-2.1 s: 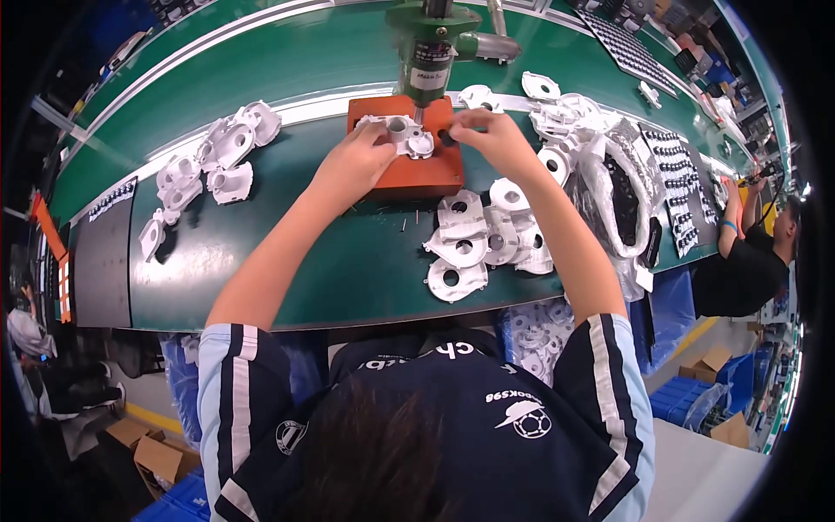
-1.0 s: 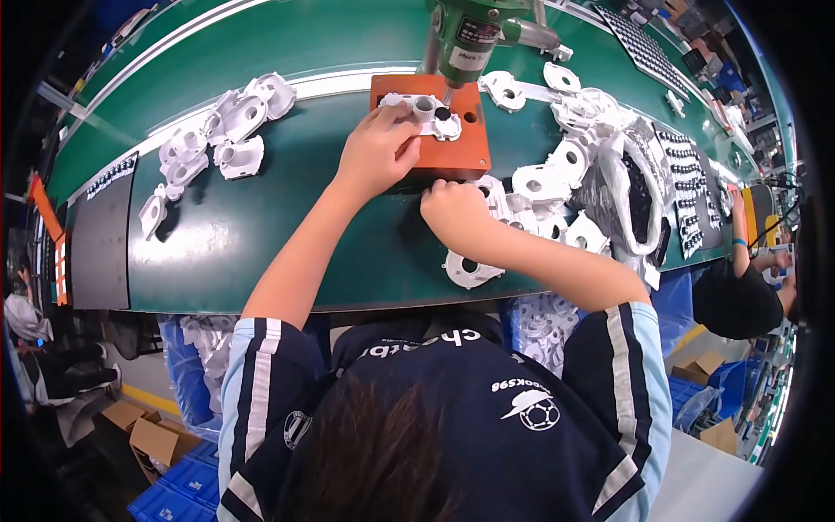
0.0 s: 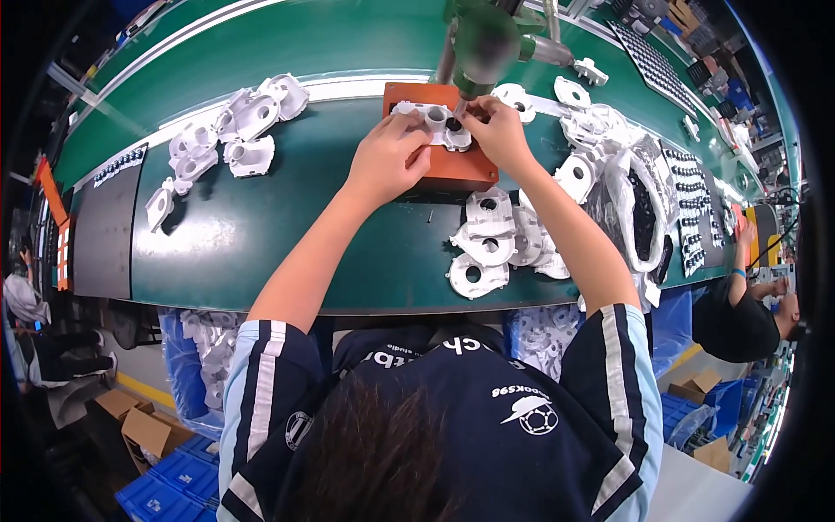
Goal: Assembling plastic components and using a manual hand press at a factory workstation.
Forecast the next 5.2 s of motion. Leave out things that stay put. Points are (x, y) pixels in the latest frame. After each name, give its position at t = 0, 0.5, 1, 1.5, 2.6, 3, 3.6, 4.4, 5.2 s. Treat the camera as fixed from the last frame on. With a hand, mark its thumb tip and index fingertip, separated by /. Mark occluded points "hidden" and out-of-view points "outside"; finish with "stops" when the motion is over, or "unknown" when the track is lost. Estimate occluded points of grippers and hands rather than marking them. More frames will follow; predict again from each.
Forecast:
white plastic housing assembly: (434, 124) (437, 121) (443, 122) (425, 112) (345, 64) (554, 73) stops
white plastic housing half with tube: (250, 157) (250, 157) (250, 157) (250, 157) (250, 157) (260, 159) (354, 92) (436, 167) (476, 133)
white plastic housing cover: (549, 200) (549, 200) (549, 200) (549, 200) (538, 192) (562, 169) (491, 222) (442, 201) (446, 139)
hand press lever: (552, 21) (552, 21) (561, 15) (573, 113) (556, 20) stops
left hand: (423, 149)/(424, 140) (425, 148)/(425, 141) (427, 147)/(430, 136) (423, 145)/(424, 133) (363, 60)/(347, 44) (254, 148)/(234, 145) (338, 95)/(338, 80) (413, 187)/(423, 163) (425, 151)/(428, 139)
right hand: (458, 114)/(464, 108) (465, 144)/(464, 124) outside (627, 206)/(639, 184) (552, 219)/(546, 195) (566, 185)/(565, 175) (515, 224)/(515, 196) (473, 207)/(467, 191) (631, 209)/(633, 203)

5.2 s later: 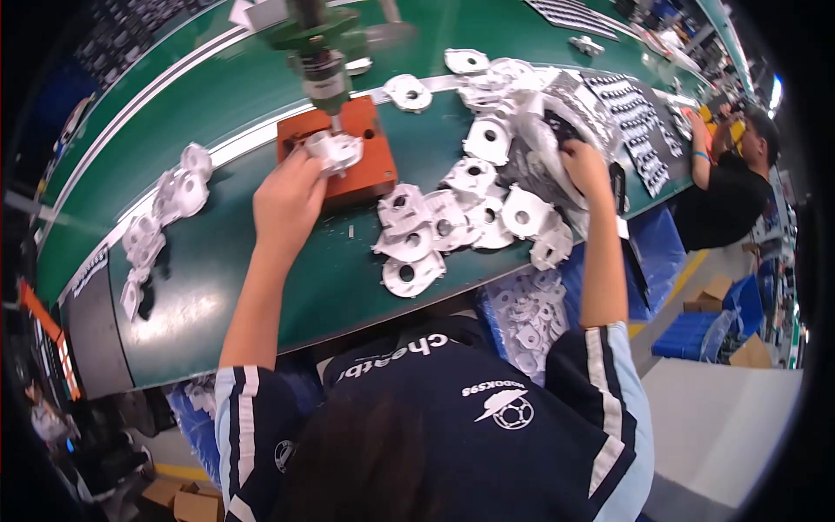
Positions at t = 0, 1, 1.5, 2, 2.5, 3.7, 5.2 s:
white plastic housing half with tube: (329, 149) (298, 149) (301, 150) (292, 155) (293, 156) (294, 160) (296, 153)
hand press lever: (390, 10) (390, 10) (390, 10) (390, 10) (390, 10) (390, 10) (423, 115)
small black plastic wheel: hidden (408, 123) (350, 128) (340, 140) stops
right hand: (562, 149)/(563, 142) (422, 127)/(414, 121) (354, 128)/(352, 119) (345, 149)/(344, 140) (355, 222)/(350, 213) (349, 129)/(355, 125) (461, 258)/(486, 242)

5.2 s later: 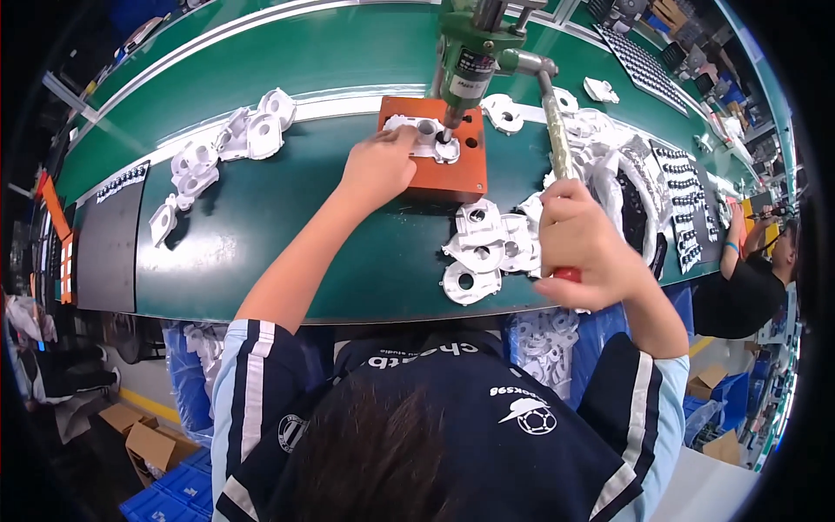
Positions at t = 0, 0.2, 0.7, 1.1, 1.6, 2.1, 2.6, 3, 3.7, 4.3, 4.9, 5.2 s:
white plastic housing half with tube: (425, 136) (428, 136) (388, 126) (332, 160) (326, 180) (346, 204) (445, 232) (428, 255) (425, 264) (391, 265) (380, 258) (385, 259)
white plastic housing cover: (432, 149) (436, 150) (387, 141) (341, 175) (328, 204) (365, 212) (462, 237) (442, 255) (450, 269) (482, 277) (474, 259) (473, 257)
hand press lever: (560, 150) (606, 42) (538, 23) stops
small black plastic wheel: (444, 137) (444, 137) hidden hidden hidden hidden (441, 209) (431, 222) hidden hidden hidden hidden
left hand: (404, 157)/(412, 138) (419, 137)/(412, 113) (389, 130)/(389, 103) (318, 141)/(357, 136) (306, 171)/(367, 148) (340, 190)/(359, 180) (454, 230)/(426, 210) (422, 220)/(420, 232) (417, 227)/(411, 241) (386, 233)/(397, 238) (357, 224)/(393, 215) (375, 225)/(398, 216)
right hand: (549, 281)/(570, 273) (702, 21)/outside (519, 64)/(514, 59) (486, 133)/(491, 96) (487, 137)/(490, 99) (498, 134)/(514, 98) (443, 247)/(432, 178) (430, 254)/(423, 212) (432, 279)/(423, 234) (491, 272)/(458, 235) (518, 239)/(437, 204) (501, 237)/(441, 205)

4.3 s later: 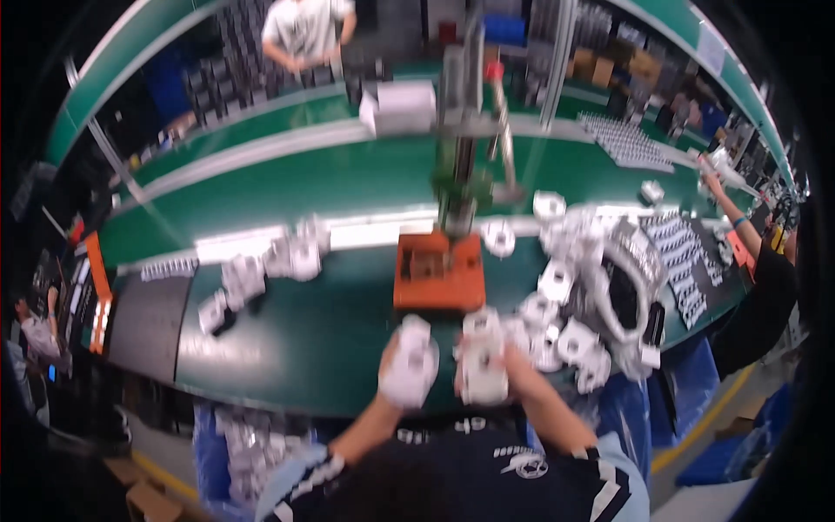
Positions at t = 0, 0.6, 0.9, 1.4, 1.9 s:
white plastic housing half with tube: (410, 363) (401, 356) (405, 355) (434, 361) (435, 364)
white plastic housing cover: (484, 368) (473, 351) (473, 350) (446, 360) (447, 364)
left hand: (405, 338)/(414, 342) (383, 331)/(411, 324) (396, 330)/(414, 323) (426, 337)/(424, 329) (413, 328)/(419, 317)
right hand: (490, 362)/(463, 337) (504, 331)/(443, 313) (491, 331)/(447, 314) (430, 362)/(436, 331) (438, 373)/(431, 326)

